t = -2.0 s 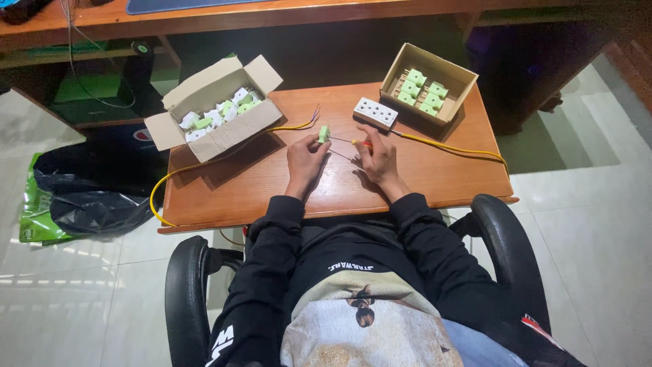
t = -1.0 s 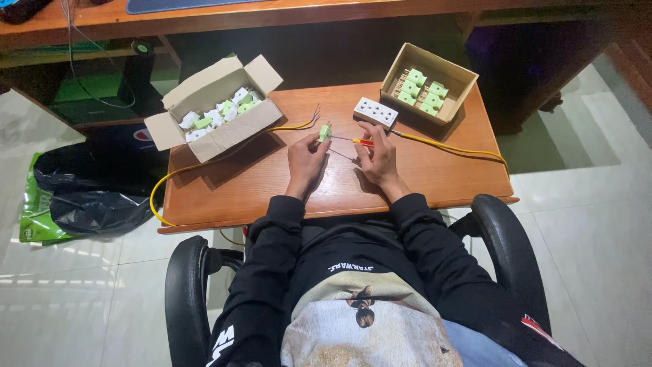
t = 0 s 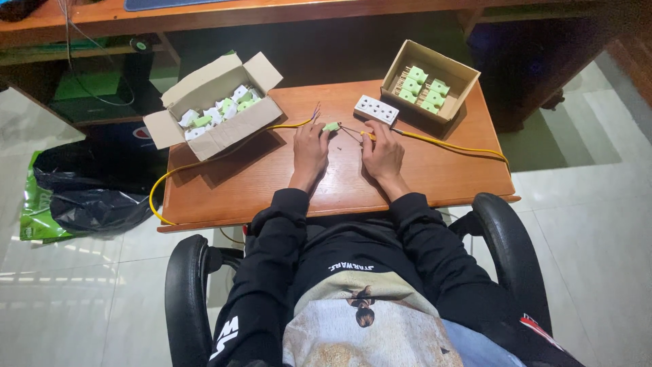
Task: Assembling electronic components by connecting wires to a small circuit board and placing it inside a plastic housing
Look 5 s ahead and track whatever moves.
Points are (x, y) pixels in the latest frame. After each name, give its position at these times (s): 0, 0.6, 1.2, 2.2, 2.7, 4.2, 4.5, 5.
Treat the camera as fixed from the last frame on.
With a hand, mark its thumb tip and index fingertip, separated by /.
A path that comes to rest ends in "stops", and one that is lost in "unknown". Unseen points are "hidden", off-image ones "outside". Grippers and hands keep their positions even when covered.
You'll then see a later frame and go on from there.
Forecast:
left hand: (328, 131)/(326, 125) (326, 130)/(324, 129) (339, 139)/(329, 130) (320, 142)/(319, 128) (340, 136)/(335, 126) (338, 135)/(338, 131) (341, 139)/(343, 133) (334, 137)/(333, 136)
right hand: (362, 134)/(363, 122) (367, 133)/(363, 126) (351, 142)/(350, 135) (357, 139)/(356, 136) (356, 140)/(351, 134) (359, 139)/(353, 135) (364, 139)/(357, 136) (365, 138)/(357, 135)

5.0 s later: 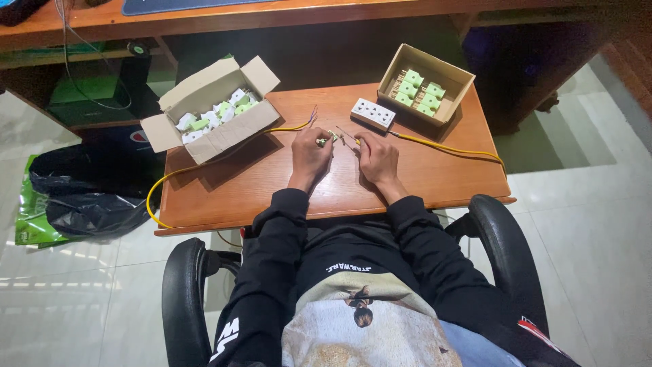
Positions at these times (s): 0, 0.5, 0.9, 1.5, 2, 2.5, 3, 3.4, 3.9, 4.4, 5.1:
left hand: (332, 140)/(330, 139) (327, 130)/(329, 125) (322, 128)/(325, 121) (325, 130)/(324, 122) (329, 134)/(328, 125) (331, 136)/(330, 128) (335, 139)/(332, 131) (332, 138)/(328, 129) (328, 135)/(324, 127) stops
right hand: (362, 141)/(354, 138) (359, 141)/(350, 137) (359, 141)/(349, 137) (356, 141)/(348, 140) (353, 141)/(352, 133) (356, 143)/(358, 125) stops

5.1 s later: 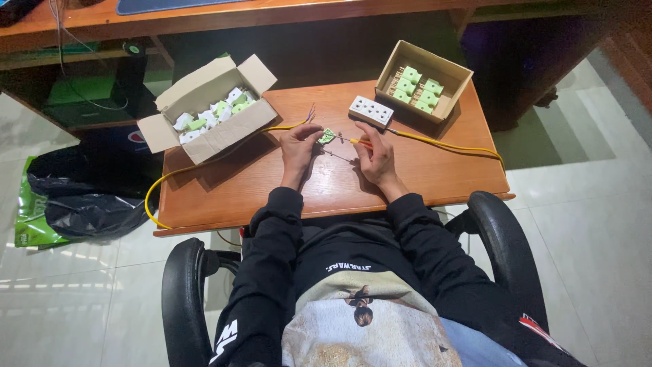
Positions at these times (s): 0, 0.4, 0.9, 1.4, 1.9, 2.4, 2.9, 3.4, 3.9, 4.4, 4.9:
red and yellow screwdriver: (354, 141) (355, 140) (356, 141) (357, 139) (365, 133) (365, 134) (359, 137) stops
left hand: (326, 133)/(322, 124) (326, 133)/(323, 124) (327, 133)/(323, 124) (329, 133)/(325, 126) (340, 138)/(338, 131) (342, 138)/(339, 135) (323, 128)/(325, 122) (325, 130)/(322, 122) (330, 135)/(325, 126) stops
right hand: (355, 142)/(357, 122) (354, 142)/(357, 119) (353, 142)/(358, 120) (354, 140)/(357, 119) (366, 133)/(370, 115) (364, 134)/(369, 117) (360, 136)/(363, 121) (356, 136)/(354, 129) (361, 135)/(353, 132) (361, 136)/(358, 125) (362, 137)/(360, 124)

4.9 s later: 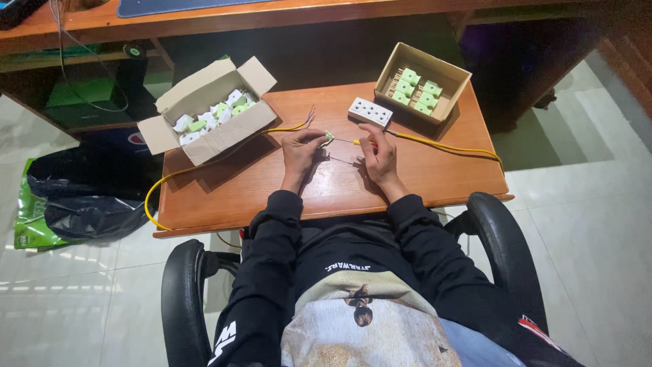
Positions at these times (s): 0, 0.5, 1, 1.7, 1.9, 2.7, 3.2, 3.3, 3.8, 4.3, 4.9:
red and yellow screwdriver: (357, 142) (358, 141) (358, 140) (357, 143) (358, 140) (358, 141) (358, 142) (358, 141) (358, 141) (353, 138) (338, 128)
left hand: (332, 137)/(326, 129) (333, 138)/(327, 131) (332, 138)/(327, 132) (334, 140)/(329, 134) (332, 139)/(328, 133) (333, 140)/(327, 133) (334, 140)/(329, 133) (332, 139)/(329, 132) (327, 135)/(326, 125) (321, 130)/(318, 119) (328, 134)/(321, 119)
right hand: (362, 138)/(360, 125) (360, 140)/(361, 121) (360, 140)/(362, 120) (363, 138)/(363, 119) (359, 140)/(362, 120) (360, 141)/(362, 120) (359, 140)/(361, 121) (358, 138)/(360, 122) (351, 143)/(358, 122) (350, 140)/(352, 128) (323, 144)/(326, 138)

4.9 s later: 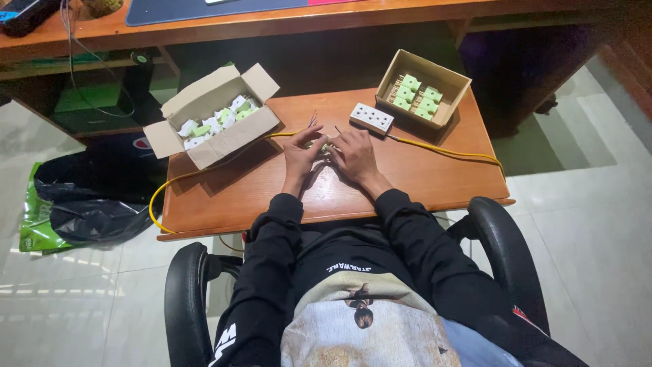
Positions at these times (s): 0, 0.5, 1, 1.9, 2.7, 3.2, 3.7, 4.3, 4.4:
red and yellow screwdriver: (340, 133) (345, 138) (343, 137) (340, 134) (340, 133) (341, 134) (341, 134) (352, 145) (352, 145)
left hand: (330, 138)/(323, 124) (320, 123)/(309, 105) (318, 131)/(324, 122) (330, 144)/(328, 134) (332, 139)/(329, 133) (332, 141)/(330, 137) (335, 144)/(333, 139) (329, 140)/(327, 135) (328, 139)/(326, 134)
right hand: (325, 148)/(328, 142) (336, 137)/(338, 137) (338, 138)/(339, 137) (337, 143)/(339, 139) (337, 138)/(339, 137) (335, 141)/(337, 139) (335, 143)/(339, 139) (347, 153)/(352, 139) (352, 153)/(353, 143)

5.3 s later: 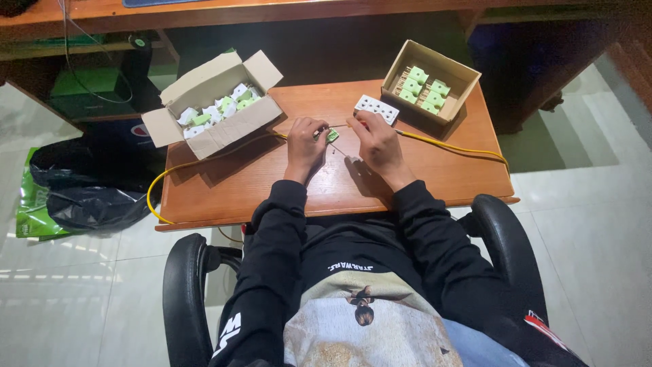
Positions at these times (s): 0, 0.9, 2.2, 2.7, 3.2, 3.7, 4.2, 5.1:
red and yellow screwdriver: (348, 124) (336, 116) (331, 111) (329, 108) (327, 113) (321, 116) (318, 121) (316, 125)
left hand: (328, 131)/(327, 128) (324, 128)/(322, 123) (322, 123)/(320, 119) (321, 122)/(319, 119) (321, 123)/(319, 119) (319, 121)/(320, 115) (321, 121)/(319, 118) (319, 128)/(318, 124)
right hand: (357, 123)/(349, 121) (330, 121)/(337, 107) (321, 117)/(337, 102) (321, 118)/(330, 101) (318, 120)/(332, 104) (319, 123)/(324, 109) (322, 119)/(323, 112) (313, 131)/(319, 118)

